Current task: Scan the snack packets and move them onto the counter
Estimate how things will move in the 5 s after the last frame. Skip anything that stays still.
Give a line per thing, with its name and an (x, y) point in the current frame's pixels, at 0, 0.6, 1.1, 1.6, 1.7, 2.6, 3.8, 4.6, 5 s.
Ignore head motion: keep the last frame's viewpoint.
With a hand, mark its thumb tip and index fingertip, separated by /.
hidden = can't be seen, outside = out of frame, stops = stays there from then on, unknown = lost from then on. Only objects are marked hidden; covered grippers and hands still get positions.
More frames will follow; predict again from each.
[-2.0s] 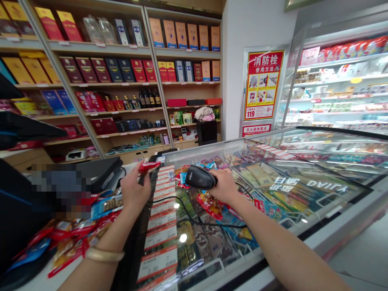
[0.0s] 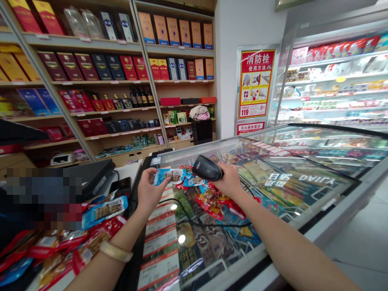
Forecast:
black barcode scanner: (207, 169) (199, 177) (199, 176) (204, 173) (205, 173) (207, 171) (204, 172) stops
blue snack packet: (170, 175) (166, 172) (168, 175) (120, 173) (90, 186) (35, 232) hidden hidden hidden
blue snack packet: hidden hidden hidden hidden hidden (192, 180) (176, 175) (172, 173) (100, 178)
left hand: (169, 177)/(159, 172) (166, 179)/(159, 179) (169, 181)/(162, 180) (122, 179)/(116, 177) (83, 192)/(79, 191) (181, 191)/(187, 184) (179, 181)/(173, 180) (174, 179)/(169, 176) (96, 187)/(98, 179)
right hand: (210, 177)/(211, 172) (205, 185)/(203, 180) (205, 186)/(203, 181) (209, 182)/(208, 175) (210, 182)/(208, 175) (210, 179)/(210, 174) (208, 179)/(207, 173) stops

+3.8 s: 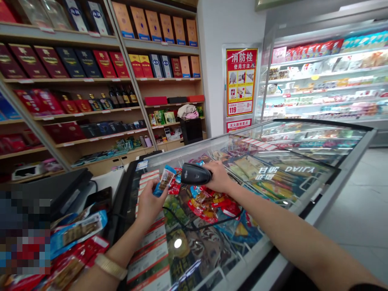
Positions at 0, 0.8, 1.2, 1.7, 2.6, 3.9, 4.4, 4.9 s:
black barcode scanner: (195, 175) (194, 177) (196, 177) (197, 173) (200, 168) (197, 176) (198, 174) (202, 168)
blue snack packet: (164, 180) (160, 179) (69, 195) (69, 209) hidden hidden hidden hidden
red snack packet: hidden hidden hidden (172, 177) (170, 178) (171, 176) (50, 198) hidden
left hand: (168, 187)/(162, 187) (162, 186)/(157, 183) (62, 206)/(65, 196) (87, 212)/(94, 199) (170, 186)/(166, 178) (165, 185)/(166, 178) (51, 206)/(39, 202) (64, 200)/(63, 186)
right hand: (199, 182)/(198, 175) (200, 184)/(197, 177) (200, 184)/(198, 177) (201, 181)/(200, 174) (204, 176)/(203, 169) (203, 182)/(202, 175) (202, 180)/(202, 175) (205, 175)/(204, 168)

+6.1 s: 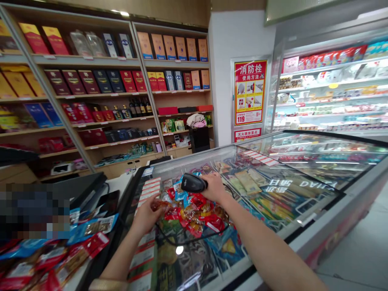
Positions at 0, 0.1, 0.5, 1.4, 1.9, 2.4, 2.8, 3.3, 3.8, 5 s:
black barcode scanner: (193, 184) (193, 183) (193, 190) (188, 200) (190, 198) (192, 194) (196, 186) (198, 185) (197, 186) (191, 196)
clear blue-edged snack packet: (160, 205) (158, 203) (149, 205) (146, 217) (143, 211) (58, 247) hidden hidden hidden hidden
red snack packet: hidden hidden hidden hidden hidden hidden (175, 214) (177, 214) (161, 200) (154, 200)
left hand: (166, 207)/(163, 196) (164, 204)/(160, 196) (145, 201)/(140, 207) (155, 206)/(152, 208) (144, 201)/(141, 206) (101, 221)/(67, 236) (111, 209)/(101, 206) (174, 212)/(167, 218) (150, 202)/(147, 204) (153, 205)/(148, 203)
right hand: (196, 190)/(197, 184) (197, 190)/(197, 184) (198, 198)/(196, 189) (193, 208)/(190, 199) (194, 206)/(191, 196) (195, 203)/(194, 194) (197, 196)/(198, 186) (199, 195)/(201, 186) (198, 194)/(200, 186) (196, 203)/(193, 194)

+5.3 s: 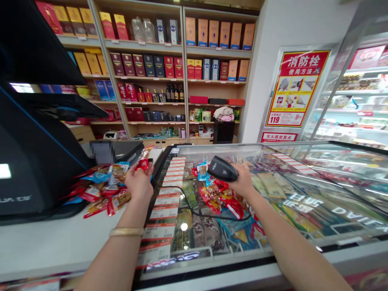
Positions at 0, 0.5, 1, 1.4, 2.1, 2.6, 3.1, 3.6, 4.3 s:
black barcode scanner: (222, 170) (224, 168) (224, 166) (224, 168) (221, 169) (214, 176) (214, 175) (218, 173) (223, 168)
red snack packet: (143, 161) (132, 174) hidden hidden hidden hidden hidden hidden hidden
red snack packet: hidden hidden hidden (212, 193) (188, 172) (187, 172) (194, 170) (145, 157) (127, 174)
left hand: (144, 169)/(138, 165) (141, 172)/(128, 171) (141, 166)/(116, 161) (209, 201)/(209, 183) (186, 178)/(186, 172) (188, 175)/(187, 175) (188, 176)/(190, 178) (142, 167)/(140, 167) (170, 167)/(168, 162)

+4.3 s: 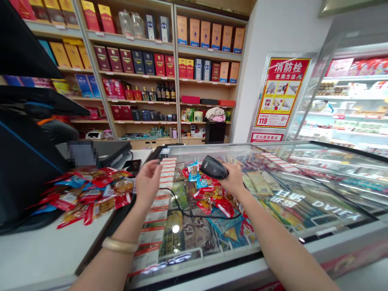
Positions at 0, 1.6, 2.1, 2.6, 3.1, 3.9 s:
black barcode scanner: (214, 168) (204, 179) (207, 177) (209, 174) (213, 169) (214, 167)
red snack packet: hidden (172, 173) (146, 165) (110, 176) (120, 178) hidden
red snack packet: hidden hidden hidden hidden (202, 192) (190, 178)
left hand: (159, 168)/(157, 163) (157, 168)/(157, 171) (131, 165)/(130, 169) (98, 177)/(88, 176) (194, 190)/(197, 184) (180, 174)/(176, 176)
right hand: (216, 176)/(215, 169) (208, 187)/(206, 180) (210, 185)/(208, 178) (211, 182)/(211, 176) (216, 176)/(216, 172) (217, 177)/(217, 172)

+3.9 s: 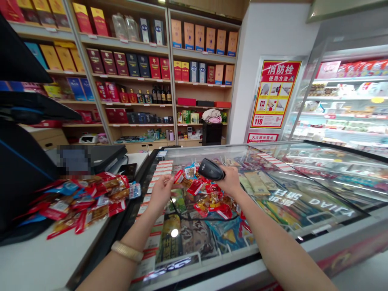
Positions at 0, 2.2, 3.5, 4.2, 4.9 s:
black barcode scanner: (211, 170) (219, 164) (209, 168) (203, 171) (210, 167)
blue snack packet: hidden (195, 169) (176, 173) (178, 173) (108, 164)
right hand: (214, 179)/(214, 174) (224, 172)/(224, 168) (213, 176)/(214, 172) (204, 180)/(206, 175) (212, 175)/(212, 171)

